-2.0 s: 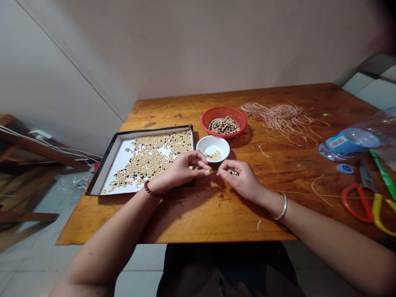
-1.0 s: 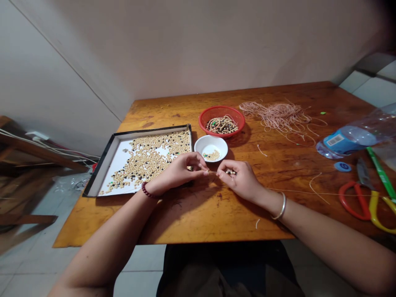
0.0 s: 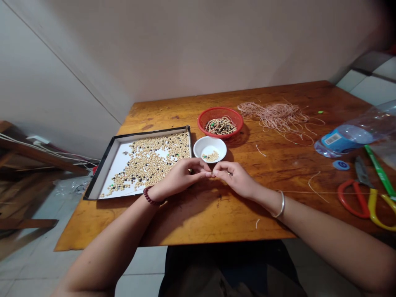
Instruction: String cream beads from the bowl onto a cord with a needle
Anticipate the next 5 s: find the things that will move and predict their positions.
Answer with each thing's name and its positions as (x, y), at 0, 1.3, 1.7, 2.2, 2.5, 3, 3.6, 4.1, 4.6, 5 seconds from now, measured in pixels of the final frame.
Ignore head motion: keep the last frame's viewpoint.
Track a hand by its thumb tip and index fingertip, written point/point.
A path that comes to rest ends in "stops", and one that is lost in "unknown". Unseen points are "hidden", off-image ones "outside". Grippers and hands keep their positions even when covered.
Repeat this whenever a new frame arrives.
thin cord strung with cream and dark beads: (217, 173) (228, 171) (228, 171) (226, 167) (226, 168) (223, 171) (222, 169) (222, 170) (222, 170) (218, 169)
left hand: (212, 175)/(211, 174) (174, 156)/(172, 158) (181, 150)/(181, 151) (209, 171)/(209, 168) (210, 171)/(209, 168) (212, 173)/(212, 172) (211, 172)/(209, 169) (211, 170)/(212, 169) (212, 170)/(214, 171) (216, 173)/(216, 166)
right hand: (213, 172)/(214, 178) (219, 166)/(220, 170) (218, 166)/(220, 170) (219, 166)/(219, 172) (220, 167)/(219, 174) (217, 170)/(218, 177) (219, 167)/(219, 173) stops

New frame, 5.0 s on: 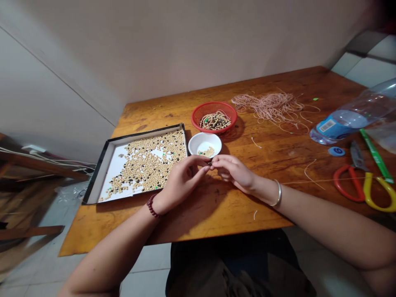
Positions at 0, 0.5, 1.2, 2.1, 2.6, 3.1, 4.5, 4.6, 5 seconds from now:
left hand: (210, 170)/(211, 162) (206, 164)/(206, 165) (206, 166)/(206, 168) (207, 170)/(205, 175) (209, 170)/(212, 170) (212, 173)/(201, 170) (205, 170)/(203, 170) (203, 169)/(204, 168) (201, 168)/(205, 166)
right hand: (213, 163)/(214, 169) (218, 155)/(216, 164) (208, 166)/(206, 175) (213, 158)/(210, 163) (214, 158)/(212, 161) (212, 162)/(208, 166) (222, 153)/(221, 157) (222, 151)/(223, 156) (208, 167)/(209, 168)

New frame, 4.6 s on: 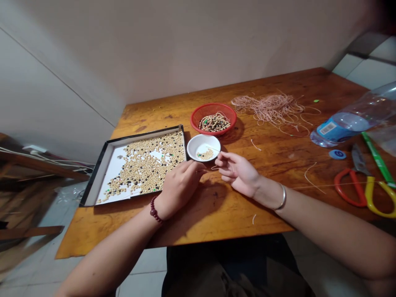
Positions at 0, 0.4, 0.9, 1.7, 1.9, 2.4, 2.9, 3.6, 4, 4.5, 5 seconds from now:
thin cord strung with cream and dark beads: (212, 167) (206, 166) (202, 162) (202, 165) (203, 163) (203, 165) (204, 165) (204, 170) (205, 170) (205, 168) (205, 166)
left hand: (201, 172)/(203, 171) (199, 171)/(203, 169) (190, 159)/(191, 153) (193, 161)/(190, 163) (195, 162)/(194, 162) (195, 162)/(193, 164) (195, 162)/(193, 164) (200, 167)/(198, 169) (200, 168)/(200, 169) (199, 166)/(196, 168) (199, 166)/(196, 168)
right hand: (220, 154)/(222, 159) (206, 170)/(208, 170) (206, 167)/(210, 171) (204, 168)/(206, 173) (205, 167)/(208, 172) (208, 161)/(206, 170) (210, 168)/(212, 169) (214, 155)/(201, 180) (206, 166)/(204, 176) (208, 165)/(209, 178) (206, 168)/(211, 176)

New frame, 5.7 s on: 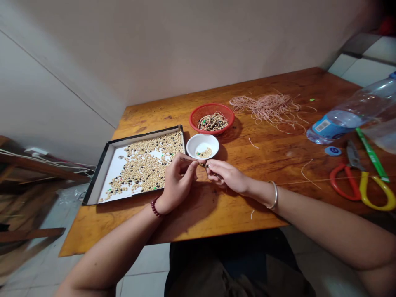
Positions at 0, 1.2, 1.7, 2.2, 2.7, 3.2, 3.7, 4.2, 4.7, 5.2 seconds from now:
right hand: (207, 165)/(209, 173) (208, 169)/(210, 172) (209, 171)/(211, 175) (206, 169)/(207, 176) (206, 169)/(203, 175) (205, 171)/(203, 175) (206, 171)/(207, 177) (205, 162)/(201, 169) (203, 166)/(209, 172) (203, 168)/(208, 171)

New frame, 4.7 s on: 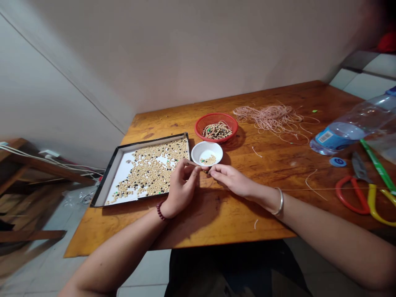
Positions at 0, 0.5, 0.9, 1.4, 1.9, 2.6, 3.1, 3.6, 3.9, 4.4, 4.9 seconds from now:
right hand: (208, 172)/(213, 179) (208, 174)/(212, 177) (210, 170)/(216, 181) (209, 170)/(213, 182) (208, 172)/(209, 183) (208, 174)/(208, 184) (211, 174)/(205, 179) (209, 177)/(207, 177) (211, 176)/(210, 178) (213, 172)/(209, 179) (213, 172)/(205, 172)

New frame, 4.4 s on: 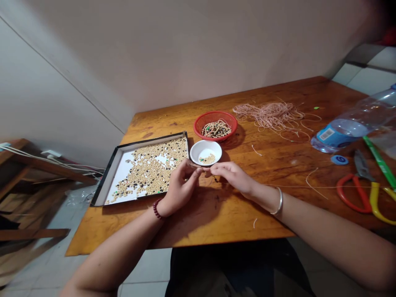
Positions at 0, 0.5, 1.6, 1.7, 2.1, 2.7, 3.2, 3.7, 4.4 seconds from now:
thin cord strung with cream and dark beads: (207, 170) (207, 170) (209, 174) (206, 173) (209, 195) (205, 198) (211, 195) stops
left hand: (201, 170)/(197, 174) (200, 167)/(195, 171) (202, 170)/(197, 173) (202, 169)/(196, 172) (189, 157)/(187, 163) (189, 205)/(187, 208) (205, 202)/(206, 204) (208, 201)/(208, 200) (209, 197)/(207, 199)
right hand: (211, 172)/(208, 178) (211, 172)/(203, 172) (214, 174)/(209, 183) (209, 170)/(207, 182) (208, 172)/(208, 178) (217, 196)/(213, 193) (215, 197)/(211, 195) (212, 198)/(210, 195) (211, 196)/(212, 194)

